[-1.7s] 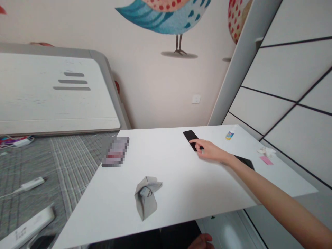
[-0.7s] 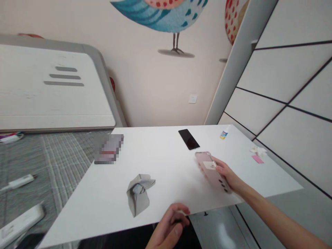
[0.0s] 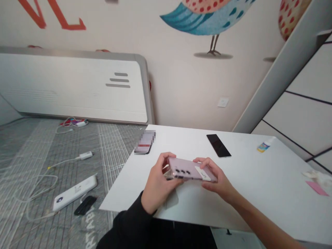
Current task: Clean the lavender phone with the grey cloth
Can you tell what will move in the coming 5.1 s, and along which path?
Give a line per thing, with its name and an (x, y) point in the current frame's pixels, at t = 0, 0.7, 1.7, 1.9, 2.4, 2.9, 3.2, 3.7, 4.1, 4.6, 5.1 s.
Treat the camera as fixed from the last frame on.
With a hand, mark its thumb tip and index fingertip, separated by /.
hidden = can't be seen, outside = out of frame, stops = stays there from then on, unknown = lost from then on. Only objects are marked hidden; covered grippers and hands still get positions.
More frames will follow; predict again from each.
lavender phone: (192, 169) (179, 144) (182, 147) (181, 145) (188, 139) (191, 143) (193, 146) (194, 148) (194, 147) (193, 148) (191, 147)
clear phone case: (192, 169) (179, 145) (180, 147) (180, 146) (186, 140) (189, 144) (190, 146) stops
left hand: (188, 178)/(177, 159) (176, 135)/(172, 132) (180, 135)/(180, 134) (178, 135)/(175, 131) (192, 149)/(181, 131) (186, 155)/(184, 131) (184, 157)/(186, 134) (181, 158)/(188, 136) stops
right hand: (200, 184)/(201, 170) (186, 157)/(178, 153) (183, 163)/(178, 156) (182, 162)/(178, 156) (185, 158)/(186, 156) (205, 140)/(199, 137) (204, 144)/(198, 139) (201, 148)/(197, 144) (200, 147)/(196, 143) stops

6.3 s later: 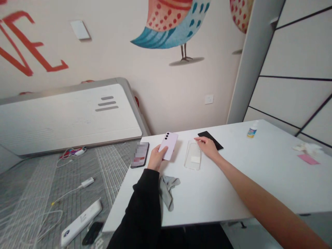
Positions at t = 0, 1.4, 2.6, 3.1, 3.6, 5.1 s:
lavender phone: (168, 146) (184, 188) (179, 193) (177, 196) (177, 198) (178, 192)
grey cloth: (168, 190) (195, 164) (173, 192) (180, 177) (177, 183) (175, 190)
left hand: (168, 143)/(169, 143) (183, 203)/(176, 178) (176, 216)/(156, 193) stops
right hand: (196, 139)/(196, 138) (196, 165)/(191, 163) (181, 225)/(170, 195) (183, 215)/(173, 189) (181, 220)/(171, 189) (183, 233)/(173, 191)

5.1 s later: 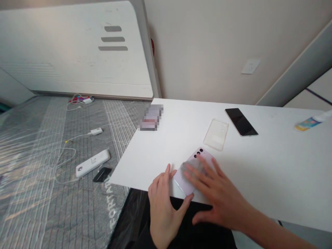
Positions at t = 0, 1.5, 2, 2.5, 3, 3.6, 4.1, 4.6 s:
lavender phone: (193, 172) (195, 172) (195, 171) (192, 173) (191, 174) (193, 177) (186, 183) (189, 178)
grey cloth: (191, 169) (187, 176) (183, 182) (201, 156) (199, 159) (203, 155) (194, 172) (198, 166)
left hand: (187, 192)/(169, 168) (187, 193)/(169, 168) (187, 194)/(170, 168) (188, 193)/(170, 167) (185, 192)/(172, 168) (184, 190)/(183, 172) (183, 188)/(187, 176) (183, 184)/(187, 175)
right hand: (195, 215)/(189, 169) (200, 218)/(185, 173) (197, 220)/(181, 177) (201, 207)/(190, 169) (199, 188)/(196, 160) (212, 167)/(201, 152) (210, 187)/(190, 170) (204, 187)/(191, 165)

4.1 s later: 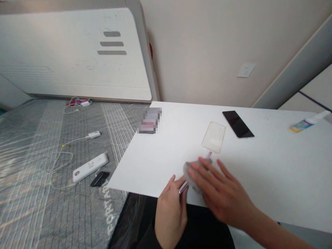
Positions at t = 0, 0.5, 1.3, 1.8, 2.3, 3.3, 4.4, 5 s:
lavender phone: (185, 185) (188, 181) hidden hidden (188, 176) (194, 173) (186, 181) (188, 176)
grey cloth: (192, 175) (197, 169) (190, 170) (196, 164) (202, 158) (191, 181) (194, 172) (202, 164)
right hand: (209, 189)/(189, 173) (203, 189)/(190, 168) (196, 177)/(187, 167) unknown

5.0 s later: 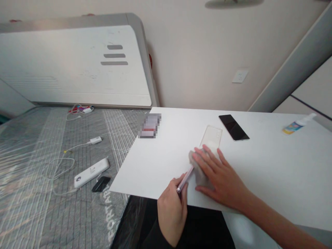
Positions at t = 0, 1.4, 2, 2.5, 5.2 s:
lavender phone: (187, 178) (187, 180) (196, 162) (198, 162) hidden
grey cloth: (199, 166) (198, 162) (184, 188) (186, 190) (194, 179)
left hand: (183, 186)/(183, 182) (182, 186)/(183, 180) (182, 186)/(184, 181) (182, 186)/(184, 181) (198, 175)/(201, 177)
right hand: (192, 195)/(189, 162) (189, 216)/(186, 166) (191, 220)/(183, 169) (193, 219)/(185, 169) (198, 184)/(185, 176)

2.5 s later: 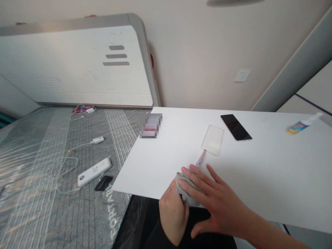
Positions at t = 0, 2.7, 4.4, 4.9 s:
lavender phone: (199, 162) hidden (197, 174) (198, 177)
grey cloth: (188, 190) (195, 179) (213, 155) (216, 165)
left hand: (184, 186)/(185, 181) (200, 175)/(203, 177) (205, 175)/(208, 168) (203, 176)/(209, 167)
right hand: (195, 218)/(186, 169) (200, 184)/(186, 176) (216, 177)/(195, 162) (216, 175)/(199, 160)

